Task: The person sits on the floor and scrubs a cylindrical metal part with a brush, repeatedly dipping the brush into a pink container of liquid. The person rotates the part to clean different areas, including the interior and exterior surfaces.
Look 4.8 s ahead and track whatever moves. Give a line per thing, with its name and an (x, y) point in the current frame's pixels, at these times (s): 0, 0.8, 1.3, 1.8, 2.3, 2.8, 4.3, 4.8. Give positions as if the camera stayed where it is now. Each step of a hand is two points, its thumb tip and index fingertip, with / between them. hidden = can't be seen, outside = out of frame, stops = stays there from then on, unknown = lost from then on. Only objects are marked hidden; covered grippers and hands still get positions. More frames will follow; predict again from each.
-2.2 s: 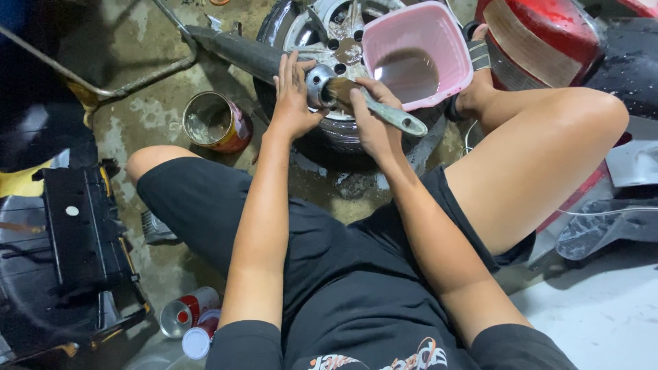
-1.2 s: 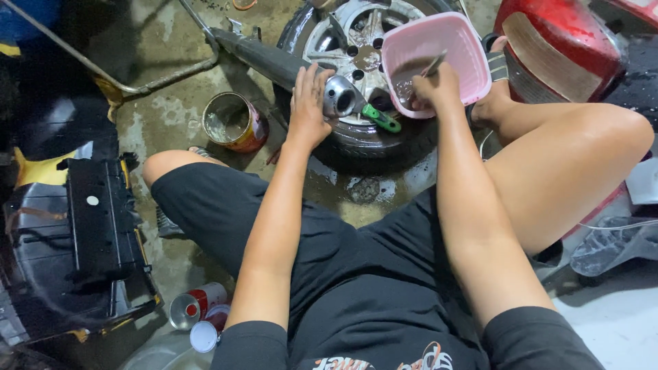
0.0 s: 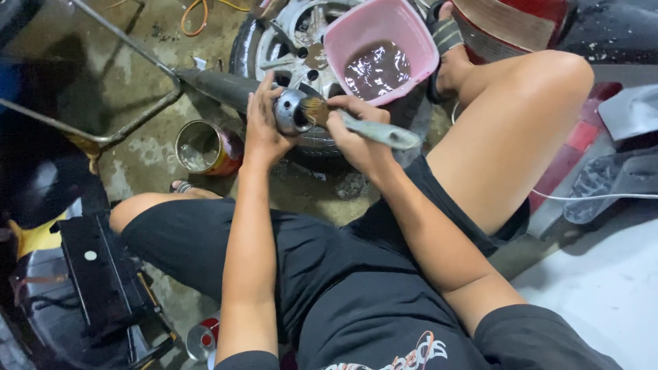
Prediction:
paintbrush with gray-green handle: (358, 125) (350, 128) (355, 123) (340, 129) (343, 134) (345, 124) (351, 117) (378, 55)
right hand: (333, 115)/(325, 103) (331, 118)/(327, 107) (334, 113)/(330, 103) (327, 121)/(324, 114) (320, 127)/(316, 119) (327, 113)/(321, 103) (319, 107)/(318, 101) (357, 41)/(358, 36)

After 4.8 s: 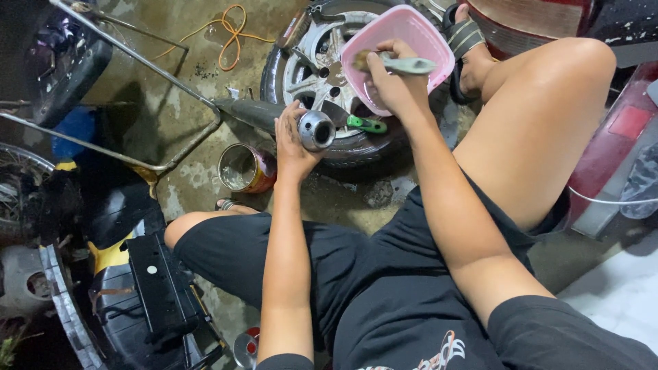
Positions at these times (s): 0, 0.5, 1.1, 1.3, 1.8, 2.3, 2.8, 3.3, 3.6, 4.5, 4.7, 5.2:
paintbrush with gray-green handle: (393, 65) (391, 72) (368, 119) (368, 130) (358, 141) (371, 134) (369, 139) (367, 135) (368, 133) (370, 134) (367, 141) (367, 141)
right hand: (370, 55)/(372, 50) (387, 70)/(390, 80) (354, 117)/(344, 112) (335, 135)/(335, 126) (336, 141)/(330, 131) (347, 127)/(345, 117) (344, 139)/(339, 130) (337, 131)/(332, 121) (339, 129)/(335, 121) (344, 129)/(340, 120) (341, 142)/(336, 135) (338, 136)/(332, 125)

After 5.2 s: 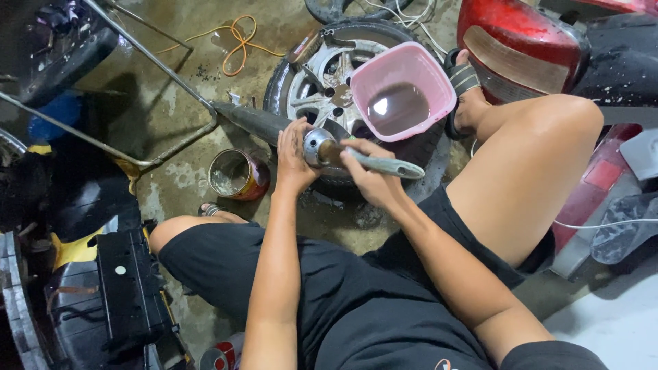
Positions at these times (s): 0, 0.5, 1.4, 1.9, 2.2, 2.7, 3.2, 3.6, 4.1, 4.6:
paintbrush with gray-green handle: (370, 162) (374, 156) (374, 156) (392, 126) (404, 69) (395, 92) (372, 164) (370, 162) (370, 163) (374, 158)
right hand: (343, 155)/(338, 143) (351, 148)/(346, 139) (348, 151)/(344, 144) (356, 119)/(355, 116) (392, 70)/(395, 79) (354, 91)/(364, 82) (344, 160)/(343, 148) (350, 158)/(346, 151) (343, 155)/(340, 146) (351, 151)/(347, 143)

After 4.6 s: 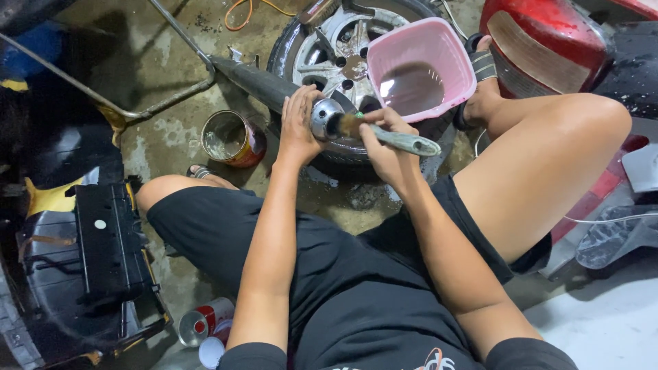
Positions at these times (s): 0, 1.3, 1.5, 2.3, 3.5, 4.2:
paintbrush with gray-green handle: (387, 137) (385, 135) (382, 140) (385, 135) (422, 72) (412, 98)
right hand: (363, 126)/(360, 117) (362, 126)/(358, 118) (349, 133)/(349, 123) (363, 127)/(360, 117) (418, 68)/(414, 67) (364, 95)/(375, 86)

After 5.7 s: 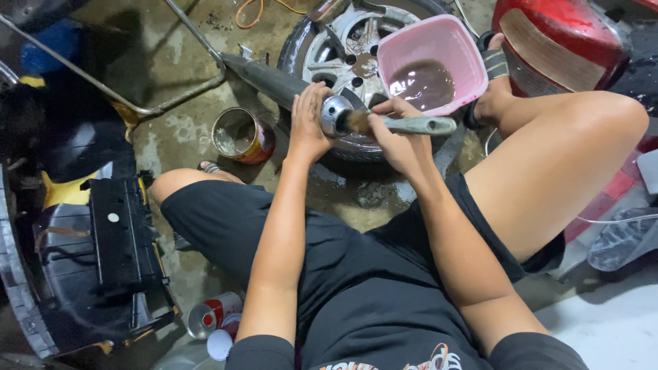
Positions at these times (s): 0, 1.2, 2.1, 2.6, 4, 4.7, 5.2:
paintbrush with gray-green handle: (397, 124) (393, 128) (390, 133) (398, 123) (396, 125) (419, 74) (406, 125)
right hand: (370, 114)/(370, 107) (358, 126)/(361, 120) (358, 128)/(358, 121) (371, 111)/(370, 105) (359, 120)/(360, 116) (405, 79)/(412, 81) (370, 118)/(378, 107)

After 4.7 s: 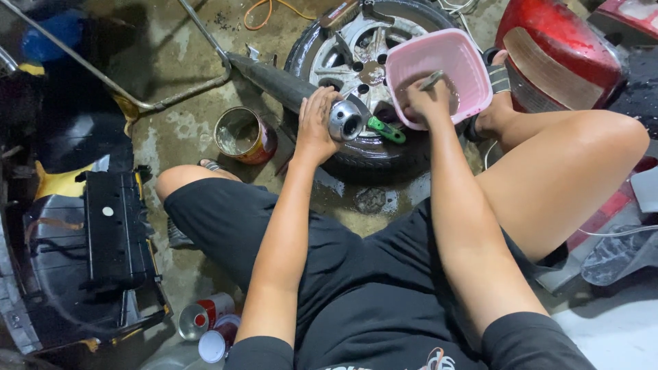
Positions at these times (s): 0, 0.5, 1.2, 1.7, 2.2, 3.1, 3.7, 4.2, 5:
paintbrush with gray-green handle: (425, 85) (414, 133) (400, 139) (398, 142) (401, 134) (401, 136) (398, 140) (407, 131) (403, 136)
right hand: (411, 89)/(417, 91) (379, 124)/(387, 114) (377, 128)/(377, 122) (365, 132)/(366, 123) (378, 124)/(377, 116) (371, 129)/(371, 123) (366, 135)/(367, 127) (382, 121)/(382, 115) (374, 121)/(376, 114)

